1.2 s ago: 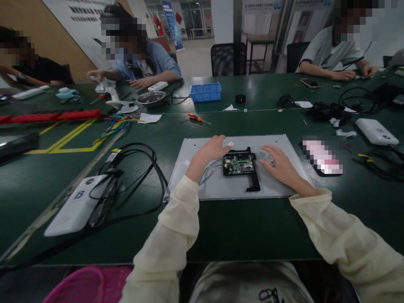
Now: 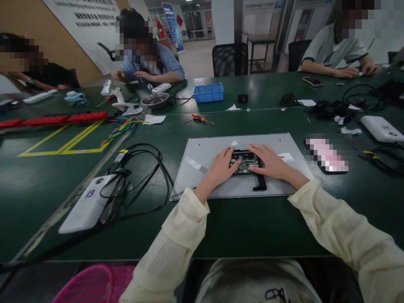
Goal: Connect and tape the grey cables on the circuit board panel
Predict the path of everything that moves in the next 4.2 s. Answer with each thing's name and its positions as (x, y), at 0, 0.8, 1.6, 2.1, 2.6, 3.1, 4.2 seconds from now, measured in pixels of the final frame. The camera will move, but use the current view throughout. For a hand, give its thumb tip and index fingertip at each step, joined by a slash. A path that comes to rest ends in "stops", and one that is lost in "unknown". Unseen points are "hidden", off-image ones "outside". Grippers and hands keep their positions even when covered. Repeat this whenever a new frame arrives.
left hand: (239, 161)/(236, 148) (229, 139)/(237, 136) (233, 140)/(235, 141) (232, 147)/(235, 146) (232, 147)/(236, 148) (230, 137)/(236, 138) (243, 163)/(245, 156)

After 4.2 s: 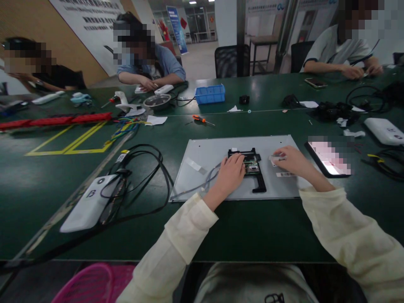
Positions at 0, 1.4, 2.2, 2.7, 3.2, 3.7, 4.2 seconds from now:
translucent white tape strip: (275, 160) (260, 167) stops
left hand: (244, 165)/(246, 158) (255, 172)/(259, 163) (257, 176)/(261, 170) (256, 176)/(262, 168) (256, 175)/(260, 163) (203, 156)/(204, 147) (191, 163)/(195, 157)
right hand: (274, 161)/(273, 156) (262, 166)/(263, 165) (263, 167)/(262, 167) (263, 165)/(263, 166) (263, 162)/(264, 165) stops

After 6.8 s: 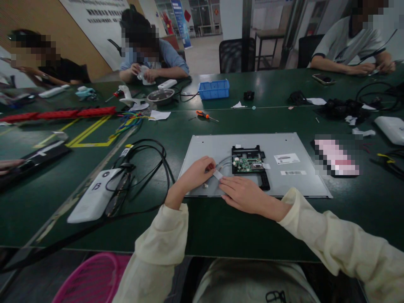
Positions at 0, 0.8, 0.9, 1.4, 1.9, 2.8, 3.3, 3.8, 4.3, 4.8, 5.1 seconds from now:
long translucent white tape strip: (217, 173) (217, 174) (217, 174) (216, 173) (218, 174) (206, 163) (199, 162) stops
translucent white tape strip: (266, 166) (266, 166) (266, 166) (266, 166) (266, 164) (278, 158) (284, 154) stops
left hand: (215, 171)/(215, 170) (213, 169)/(215, 170) (211, 169)/(213, 170) (211, 164)/(213, 165) (216, 168)/(216, 160) (195, 159)/(197, 160) (226, 146)/(227, 143) (240, 146)/(240, 141) (236, 142)/(238, 142) (234, 141)/(234, 142) (233, 140)/(231, 138)
right hand: (223, 197)/(219, 189) (224, 195)/(220, 190) (225, 196)/(221, 192) (233, 187)/(225, 182) (269, 167)/(264, 160) (283, 157)/(283, 156) (260, 171)/(253, 159) (259, 172)/(251, 162) (258, 171)/(250, 162) (259, 172)/(251, 161) (260, 168)/(253, 157)

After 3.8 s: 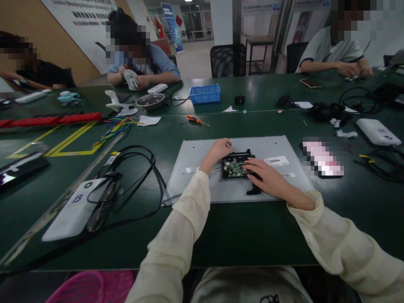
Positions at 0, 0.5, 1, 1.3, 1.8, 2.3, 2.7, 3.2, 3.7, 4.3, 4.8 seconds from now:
left hand: (232, 151)/(232, 146) (227, 147)/(230, 147) (225, 146)/(225, 148) (225, 146)/(223, 143) (223, 151)/(227, 152) (226, 150)/(228, 152) (227, 148)/(229, 145) (226, 148)/(230, 145) (224, 145)/(229, 144) (228, 150)/(231, 151) (227, 148)/(229, 147)
right hand: (250, 177)/(242, 168) (249, 177)/(242, 168) (250, 178)/(242, 166) (251, 174)/(244, 163) (250, 174)/(246, 159) (243, 175)/(241, 155) stops

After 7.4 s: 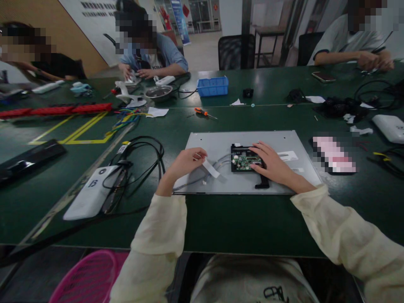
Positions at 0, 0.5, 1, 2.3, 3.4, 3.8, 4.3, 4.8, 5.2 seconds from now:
translucent white tape strip: (283, 155) (283, 155) (283, 155) (283, 155) (278, 156) (271, 156) (267, 161) stops
left hand: (205, 160)/(207, 158) (212, 171)/(211, 172) (214, 173)/(212, 171) (212, 174)/(215, 170) (221, 174)/(216, 169) (221, 164)/(217, 162) (220, 162)/(216, 163) (219, 161)/(215, 162) (217, 160)/(213, 161)
right hand: (252, 166)/(248, 149) (252, 166)/(249, 149) (252, 166)/(249, 150) (252, 166)/(248, 150) (278, 157)/(278, 154) (273, 154)/(269, 154) (268, 159)/(267, 160) stops

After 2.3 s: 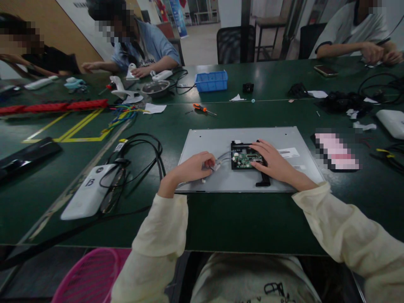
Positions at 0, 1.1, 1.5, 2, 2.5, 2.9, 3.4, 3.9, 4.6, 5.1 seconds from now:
translucent white tape strip: (283, 151) (279, 153) (272, 153) (268, 159) (265, 159) (265, 159) (266, 160) hidden hidden hidden
left hand: (211, 172)/(215, 168) (221, 172)/(216, 167) (221, 162)/(216, 160) (220, 159)/(216, 160) (219, 159)/(214, 160) (217, 158)/(213, 159) (217, 159)/(214, 159) (216, 159)/(213, 159) stops
right hand: (253, 164)/(249, 147) (279, 154)/(279, 151) (274, 152)/(270, 151) (269, 156)/(268, 158) (265, 160)/(265, 159) (267, 158)/(265, 156) (261, 173)/(256, 151) (261, 170)/(256, 150) (259, 171)/(253, 153) (259, 170)/(253, 153)

